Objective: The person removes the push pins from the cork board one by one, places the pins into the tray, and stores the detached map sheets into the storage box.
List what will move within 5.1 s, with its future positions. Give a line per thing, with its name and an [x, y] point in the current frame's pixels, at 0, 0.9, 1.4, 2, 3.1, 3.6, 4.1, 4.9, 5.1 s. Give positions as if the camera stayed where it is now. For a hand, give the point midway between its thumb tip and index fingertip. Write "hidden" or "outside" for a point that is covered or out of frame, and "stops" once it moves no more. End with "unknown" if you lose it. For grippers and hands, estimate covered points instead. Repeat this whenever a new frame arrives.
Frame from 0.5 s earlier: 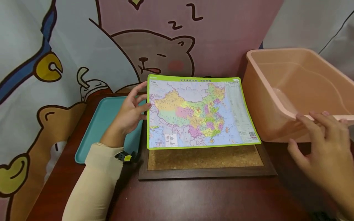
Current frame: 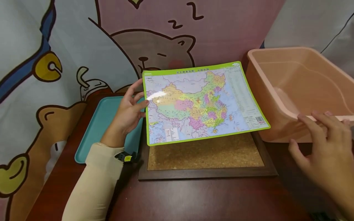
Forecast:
green-bordered map of China: [199, 104] [200, 105] [199, 106] [199, 107] [219, 103] [217, 102] [216, 103] [222, 104] [224, 103]
left hand: [149, 89] [150, 89] [150, 90] [150, 89] [170, 80] [171, 79] [170, 78] [181, 75] [185, 74]
right hand: [303, 128] [281, 147] [275, 149] [264, 149] [264, 149] [256, 150] [250, 151] [244, 153] [245, 153]

